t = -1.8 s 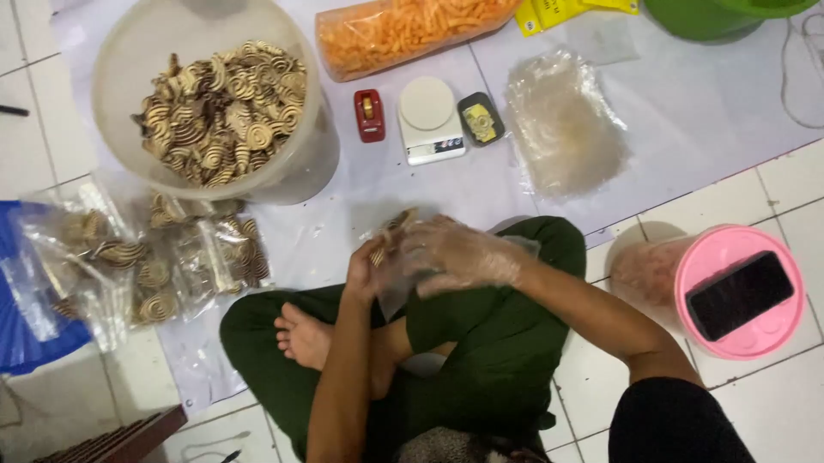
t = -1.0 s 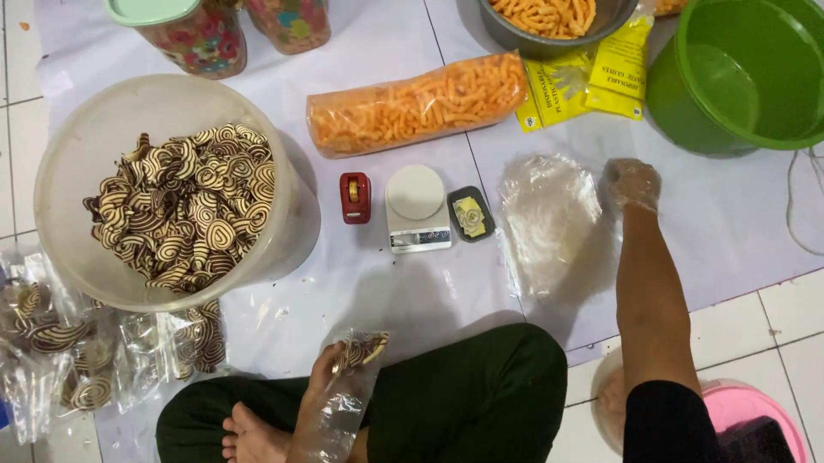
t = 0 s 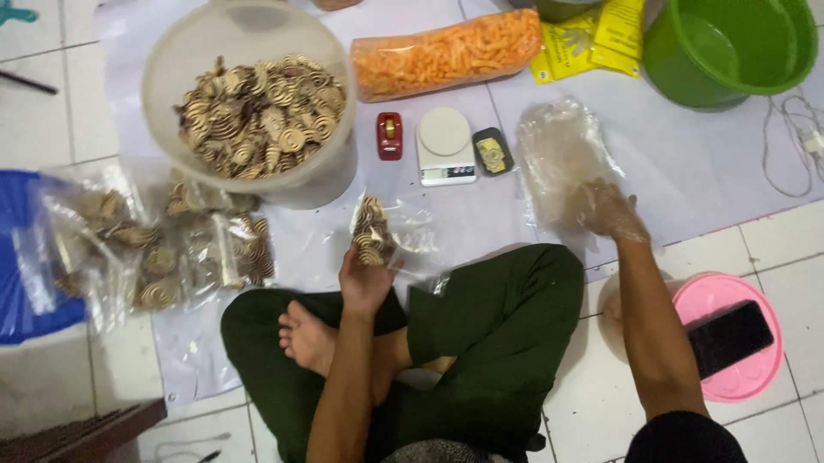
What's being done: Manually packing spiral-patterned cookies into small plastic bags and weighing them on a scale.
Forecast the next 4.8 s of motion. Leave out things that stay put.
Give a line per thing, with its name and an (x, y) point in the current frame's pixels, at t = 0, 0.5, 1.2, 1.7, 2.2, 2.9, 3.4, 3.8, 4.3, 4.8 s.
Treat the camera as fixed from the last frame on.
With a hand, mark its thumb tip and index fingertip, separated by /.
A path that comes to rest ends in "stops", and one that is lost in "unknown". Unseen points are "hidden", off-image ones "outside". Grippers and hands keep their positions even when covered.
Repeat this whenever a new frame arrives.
small clear bag of spiral cookies: (386, 239) (406, 237) (395, 265) (396, 284) (389, 282) (386, 292) (352, 294) (348, 305) (304, 279) (321, 232)
pale curved spiral cookie: hidden hidden hidden hidden hidden hidden (352, 256) (356, 217) (269, 121) (269, 121)
left hand: (356, 241)/(372, 230) (376, 256)/(378, 229) (344, 281)/(351, 242) (347, 291)/(361, 270) (333, 282)/(348, 263) (360, 280)/(362, 258) (297, 295)/(314, 251) (327, 314)/(335, 269) (302, 309)/(295, 271) (339, 256)/(319, 217)
right hand: (580, 214)/(582, 185) (467, 227)/(461, 211) (443, 237)/(442, 234) (432, 237)/(449, 223) (457, 247)/(453, 235) (370, 301)/(367, 275) (340, 279)/(352, 254) (343, 231)/(348, 228) (277, 94)/(282, 73) (311, 233)/(303, 220)

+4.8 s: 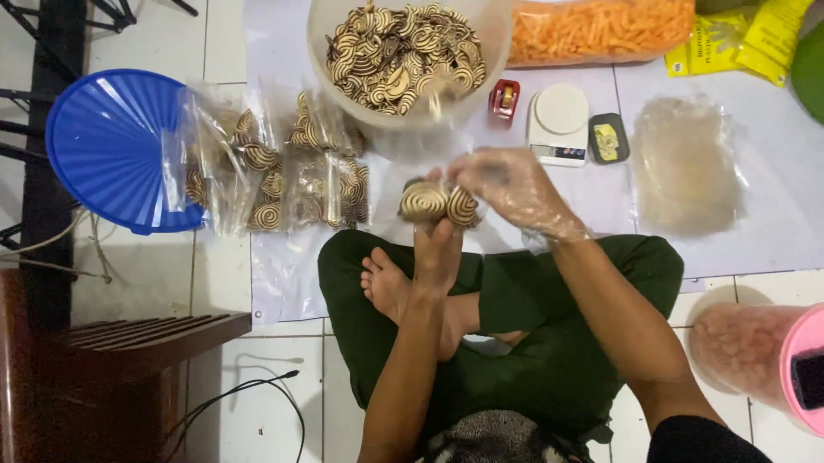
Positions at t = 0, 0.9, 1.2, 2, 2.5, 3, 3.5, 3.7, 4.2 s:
small clear bag of spiral cookies: (440, 190) (537, 213) (549, 197) (571, 96) (567, 114) (567, 112) (571, 115) (531, 167) (461, 221)
left hand: (446, 219)/(429, 180) (511, 236)/(502, 208) (527, 227)/(520, 195) (494, 220)/(491, 218) (496, 224)/(486, 225) (495, 224)/(486, 224) (494, 220)/(488, 221) (482, 202)/(489, 211) (417, 200)/(454, 199)
right hand: (454, 182)/(445, 169) (570, 192)/(555, 199) (604, 160)/(596, 147) (589, 87)/(593, 93) (566, 158)/(565, 155) (561, 174)/(572, 138) (565, 146)/(563, 146) (553, 155)/(555, 160) (505, 211)/(509, 230)

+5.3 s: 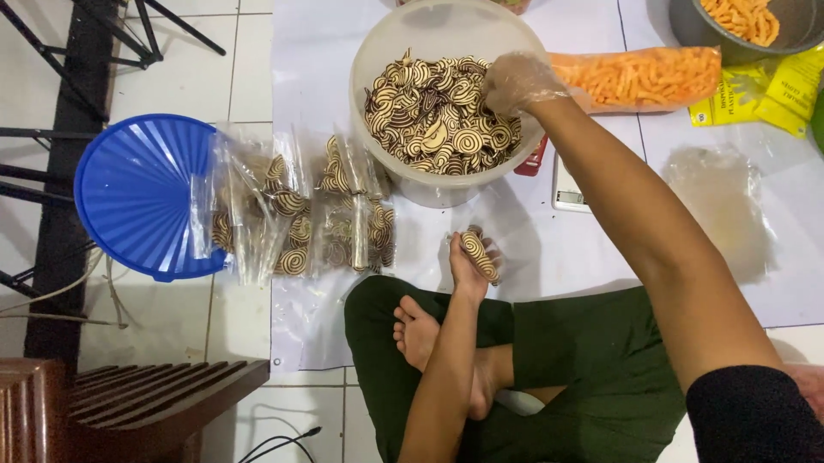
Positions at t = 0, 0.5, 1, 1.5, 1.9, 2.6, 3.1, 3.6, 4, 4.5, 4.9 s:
small clear bag of spiral cookies: (479, 252) (479, 251) (475, 247) (471, 266) (495, 266) (531, 336) (487, 335) (554, 407) outside outside (616, 461)
small spiral cookie: hidden (478, 86) (499, 117) (549, 248) (623, 256) (637, 347) (475, 330) hidden hidden hidden hidden
left hand: (453, 234)/(478, 230) (451, 232)/(474, 228) (446, 232)/(467, 225) (437, 244)/(457, 242) (448, 252)/(466, 243) (461, 302)/(483, 283) (436, 345)/(453, 301) (499, 409)/(506, 340) (548, 450)/(549, 430) outside/(591, 456) outside/(563, 424)
right hand: (506, 97)/(497, 104) (480, 103)/(481, 92) (495, 125)/(508, 133) (563, 251)/(558, 252) (641, 263)/(642, 262) (638, 347)/(659, 334) (628, 449)/(617, 357) outside/(670, 453) outside outside (731, 451)/(664, 426)

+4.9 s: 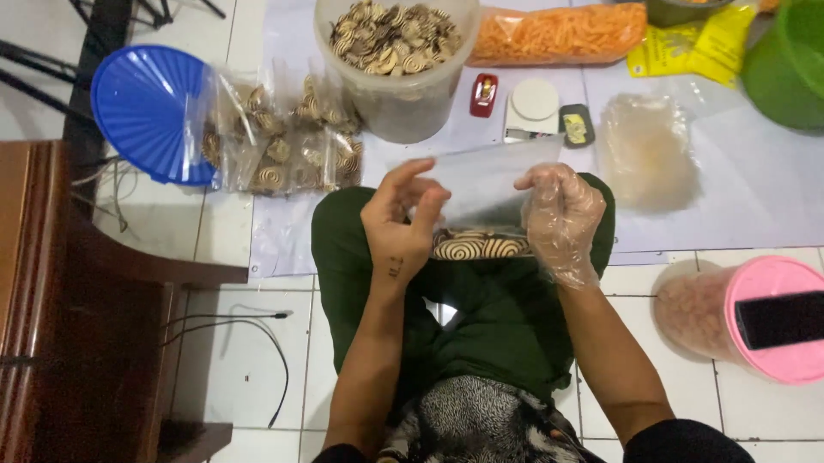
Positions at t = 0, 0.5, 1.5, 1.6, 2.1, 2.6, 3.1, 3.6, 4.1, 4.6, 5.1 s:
small clear bag of spiral cookies: (482, 212) (458, 176) (458, 150) (460, 140) (449, 135) (456, 121) (464, 140) (460, 153) (462, 155) (450, 165) (454, 176)
left hand: (434, 186)/(434, 170) (420, 150)/(432, 140) (411, 133)/(432, 129) (414, 139)/(431, 126) (408, 115)/(420, 106) (417, 113)/(429, 98) (417, 115)/(431, 109) (417, 134)/(422, 116) (417, 134)/(431, 127) (428, 149)/(435, 143) (434, 160)/(442, 154)
right hand: (546, 172)/(519, 190) (509, 153)/(501, 139) (521, 134)/(506, 130) (511, 136)/(503, 124) (495, 123)/(489, 115) (503, 122)/(498, 111) (520, 126)/(512, 118) (513, 140)/(509, 120) (518, 148)/(512, 137) (479, 158)/(474, 147) (471, 165)/(459, 157)

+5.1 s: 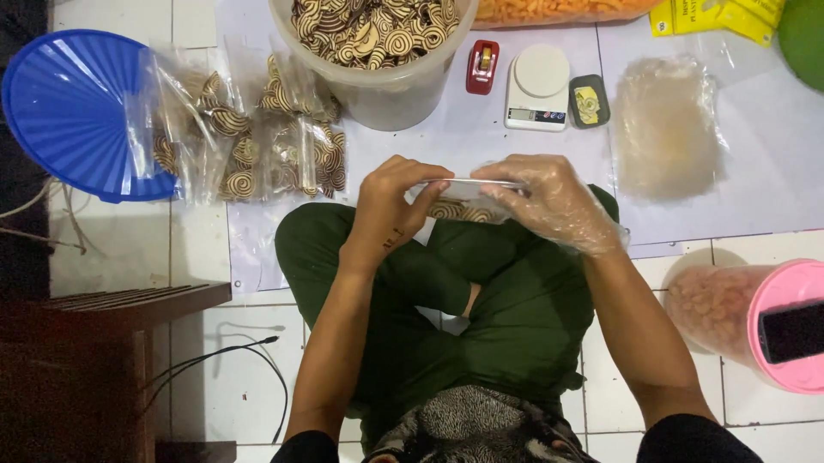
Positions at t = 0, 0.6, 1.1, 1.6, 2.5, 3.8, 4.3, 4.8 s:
small clear bag of spiral cookies: (466, 202) (464, 194) (474, 199) (473, 194) (473, 211) (477, 210) (473, 216) (482, 205)
left hand: (442, 182)/(452, 176) (453, 188)/(462, 174) (435, 184)/(441, 176) (427, 182)/(441, 173) (462, 198)/(472, 188) (450, 192)/(455, 180) (448, 198)/(452, 185) (439, 191)/(449, 192)
right hand: (487, 188)/(473, 179) (491, 181)/(489, 176) (526, 180)/(523, 175) (530, 185)/(528, 176) (496, 203)/(482, 193) (496, 195)/(490, 194) (500, 202)/(494, 196) (534, 197)/(527, 192)

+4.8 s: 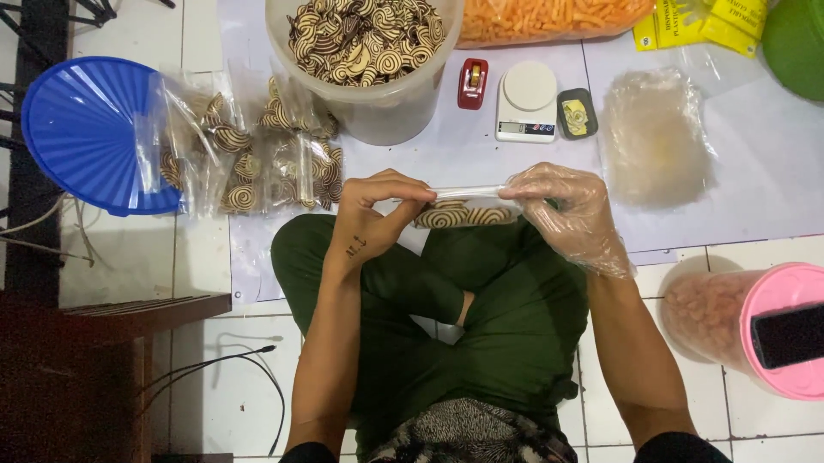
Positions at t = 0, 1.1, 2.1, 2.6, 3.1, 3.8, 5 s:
small clear bag of spiral cookies: (466, 210) (458, 209) (528, 141) (523, 135) (521, 134) (518, 140) (518, 145)
left hand: (425, 198)/(433, 197) (433, 188)/(430, 185) (442, 239)/(415, 206) (469, 122)/(459, 115) (465, 109)/(464, 117) (467, 113)/(469, 118) (463, 126)/(463, 132)
right hand: (516, 201)/(508, 196) (477, 201)/(470, 202) (539, 125)/(536, 125) (532, 125)/(531, 124) (531, 124)/(530, 124) (528, 127)/(527, 127) (527, 133)/(526, 133)

